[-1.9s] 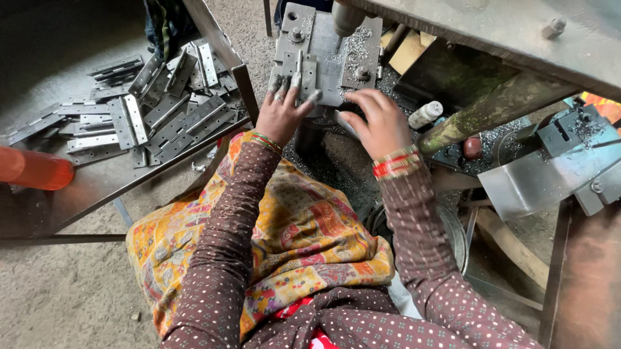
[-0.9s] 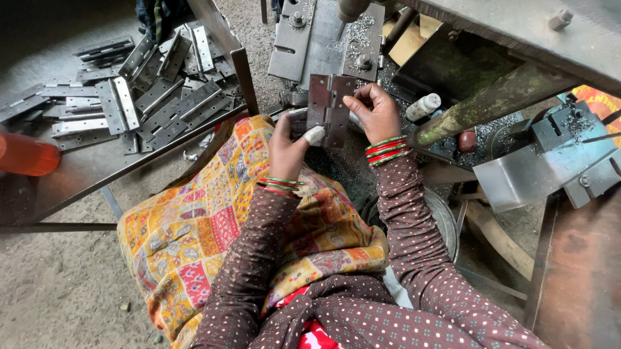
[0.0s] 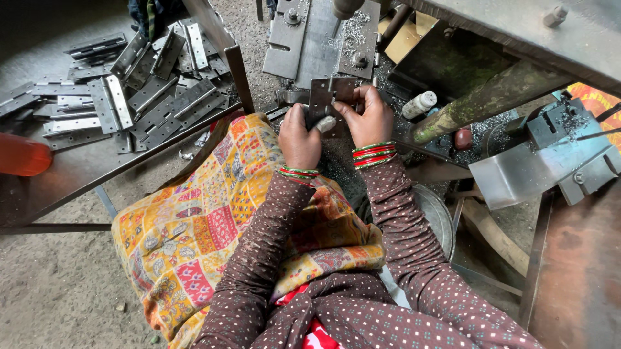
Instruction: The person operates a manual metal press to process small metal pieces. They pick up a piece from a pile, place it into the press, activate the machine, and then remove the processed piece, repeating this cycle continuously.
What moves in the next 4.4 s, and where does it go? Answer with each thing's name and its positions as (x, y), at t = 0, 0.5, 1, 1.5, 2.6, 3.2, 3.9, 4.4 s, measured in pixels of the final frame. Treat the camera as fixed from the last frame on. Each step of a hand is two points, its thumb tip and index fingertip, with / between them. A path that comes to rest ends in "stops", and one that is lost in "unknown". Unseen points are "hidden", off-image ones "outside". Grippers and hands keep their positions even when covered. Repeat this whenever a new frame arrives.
steel butt hinge: (331, 103) (313, 51) (320, 59) (326, 60) (324, 45) (329, 46) (331, 19) (329, 16)
metal press lever handle: (338, 108) (332, 103) (341, 117) (346, 132) (341, 150) (338, 160) (338, 151) (333, 160)
left hand: (314, 124)/(306, 112) (298, 77)/(297, 69) (323, 87)/(301, 60) (326, 90)/(318, 79) (318, 81)/(315, 69) (322, 72)/(319, 62) (319, 57)/(321, 56) (320, 43)/(320, 47)
right hand: (337, 103)/(353, 97) (333, 102)/(360, 81) (347, 124)/(355, 108) (347, 147)/(360, 129) (336, 168)/(353, 166) (333, 172)/(350, 164) (332, 174)/(349, 170) (328, 172)/(342, 163)

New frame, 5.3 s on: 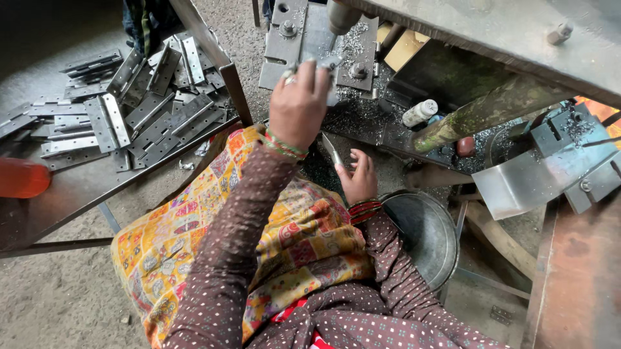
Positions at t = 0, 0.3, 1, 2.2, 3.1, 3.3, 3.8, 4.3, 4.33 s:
steel butt hinge: (320, 74) (291, 77) (316, 70) (315, 63) (319, 33) (321, 38) (320, 26) (313, 23) (313, 23)
metal press lever handle: (333, 155) (334, 156) (335, 159) (330, 170) (330, 166) (329, 170) (334, 162) (340, 163) (337, 157)
left hand: (322, 83)/(316, 80) (318, 85)/(317, 72) (321, 97)/(309, 79) (309, 87)/(306, 84) (315, 73)/(312, 66) (314, 74)/(311, 69) (312, 60)/(311, 57) (289, 92)/(291, 74) (277, 96)/(277, 77)
right hand: (339, 163)/(355, 150) (336, 165)/(353, 151) (331, 174)/(348, 161) (325, 183)/(339, 174) (326, 181)/(341, 175) (325, 178)/(337, 174) (329, 179)/(345, 174) (329, 181)/(343, 179) (331, 178)/(345, 174)

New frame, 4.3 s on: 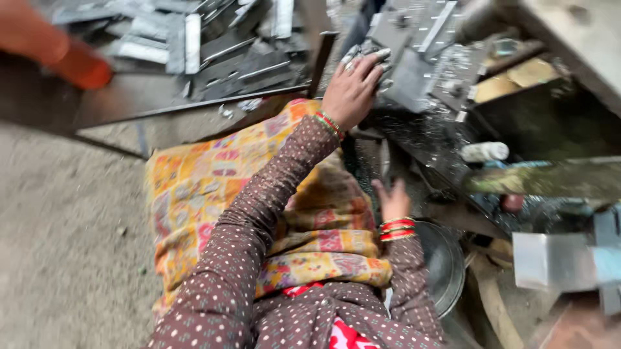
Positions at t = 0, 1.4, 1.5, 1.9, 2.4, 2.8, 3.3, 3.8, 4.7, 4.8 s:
steel butt hinge: (262, 71) (293, 17) (323, 26) (322, 32) (387, 72) (404, 93) (413, 77) (417, 61) (425, 45) (428, 47)
metal press lever handle: (385, 165) (388, 165) (389, 166) (387, 163) (384, 165) (384, 165) (376, 169) (380, 162) (366, 174) (370, 172)
left hand: (367, 86)/(376, 67) (275, 32)/(270, 15) (302, 41)/(299, 30) (303, 44)/(299, 38) (366, 86)/(352, 61) (394, 125)/(387, 105) (396, 102)/(394, 85) (396, 90)/(396, 80) (405, 79)/(404, 71) (404, 80)/(404, 75)
right hand: (372, 183)/(385, 184) (378, 174)/(396, 167) (377, 176)/(397, 168) (375, 177)/(394, 169) (374, 176)/(395, 170) (373, 179)/(394, 177) (364, 182)/(380, 181) (366, 183)/(384, 181) (357, 183)/(375, 177) (355, 183)/(374, 177)

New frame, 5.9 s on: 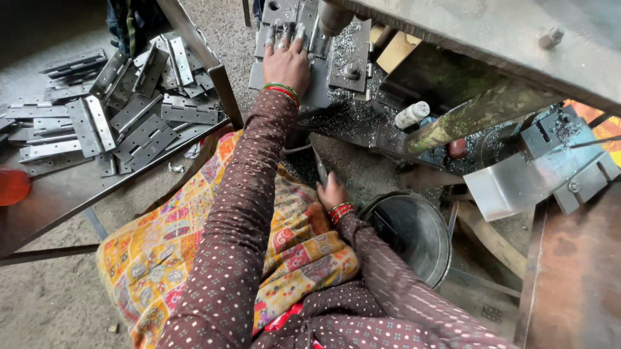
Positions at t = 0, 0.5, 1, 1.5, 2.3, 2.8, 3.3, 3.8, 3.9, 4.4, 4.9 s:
steel butt hinge: (312, 27) (313, 38) (318, 104) (296, 46) (312, 71) (309, 74) (311, 75) (308, 52) (310, 47) (308, 36) (312, 25)
metal press lever handle: (321, 170) (333, 158) (330, 158) (333, 156) (327, 157) (325, 159) (323, 170) (322, 166) (324, 162) (322, 168) (328, 163)
left hand: (304, 60)/(303, 58) (302, 77)/(303, 74) (300, 112)/(301, 102) (306, 58)/(298, 50) (313, 102)/(307, 83) (305, 98)/(299, 87) (304, 103)/(300, 92) (304, 81)/(300, 72) (303, 87)/(300, 80) (310, 72)/(305, 68) (306, 57)/(306, 54)
right hand: (317, 182)/(330, 172) (340, 161)/(352, 153) (344, 155)/(356, 146) (341, 158)/(355, 148) (326, 175)/(341, 167) (322, 176)/(338, 161) (317, 182)/(332, 169) (318, 176)/(331, 164) (316, 178)/(331, 164) (318, 180)/(331, 171) (322, 180)/(339, 167)

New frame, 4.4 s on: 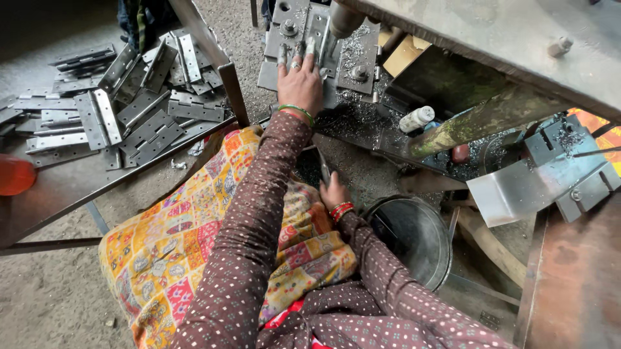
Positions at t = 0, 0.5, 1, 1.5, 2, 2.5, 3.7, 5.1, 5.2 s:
steel butt hinge: (98, 119) (98, 119) (98, 119) (95, 117) (114, 136) (110, 110) (226, 71) (318, 77) (319, 75)
metal press lever handle: (325, 170) (332, 164) (335, 160) (341, 162) (341, 162) (338, 158) (337, 163) (332, 164) (329, 169)
left hand: (320, 74)/(316, 69) (317, 59)/(318, 56) (295, 102)/(291, 80) (114, 123)/(70, 127) (108, 152)/(98, 150) (84, 127)/(70, 118) (208, 95)/(196, 78) (312, 105)/(308, 89) (313, 104)/(307, 90)
right hand: (321, 181)/(334, 173) (326, 181)/(343, 170) (330, 179)/(347, 177) (347, 169)/(354, 161) (347, 167)/(353, 161) (342, 166)/(348, 160) (338, 169)/(346, 163) (329, 180)/(344, 168) (325, 186)/(339, 175)

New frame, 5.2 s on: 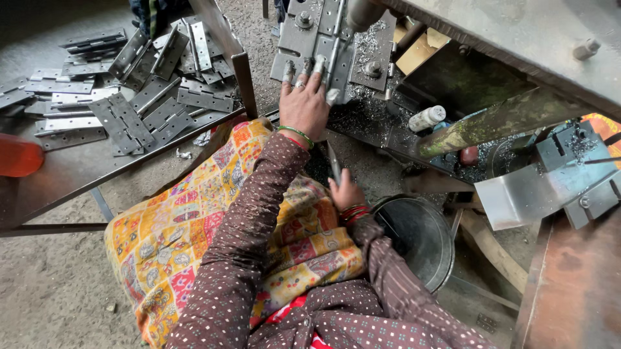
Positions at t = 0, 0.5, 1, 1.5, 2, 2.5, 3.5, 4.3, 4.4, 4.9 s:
steel butt hinge: (332, 67) (332, 44) (334, 52) (331, 52) (341, 35) (341, 20) (341, 108) (319, 59) (317, 63) (336, 66)
metal press lever handle: (334, 163) (339, 155) (338, 156) (331, 168) (334, 165) (336, 163) (340, 154) (340, 148) (340, 151) (337, 163)
left hand: (325, 96)/(320, 81) (323, 82)/(322, 71) (323, 81)/(320, 70) (320, 86)/(319, 77) (328, 69)/(328, 61) (332, 50)/(330, 47) (322, 113)/(324, 102) (305, 68)/(294, 44) (323, 79)/(295, 59) (330, 93)/(325, 79)
right hand: (329, 179)/(344, 170) (335, 175)/(351, 169) (333, 173)/(348, 171) (326, 178)/(339, 171) (326, 176)/(339, 169) (331, 177)/(345, 170) (349, 157)/(363, 148) (345, 159)/(359, 151) (344, 160)/(358, 151) (332, 178)/(346, 169)

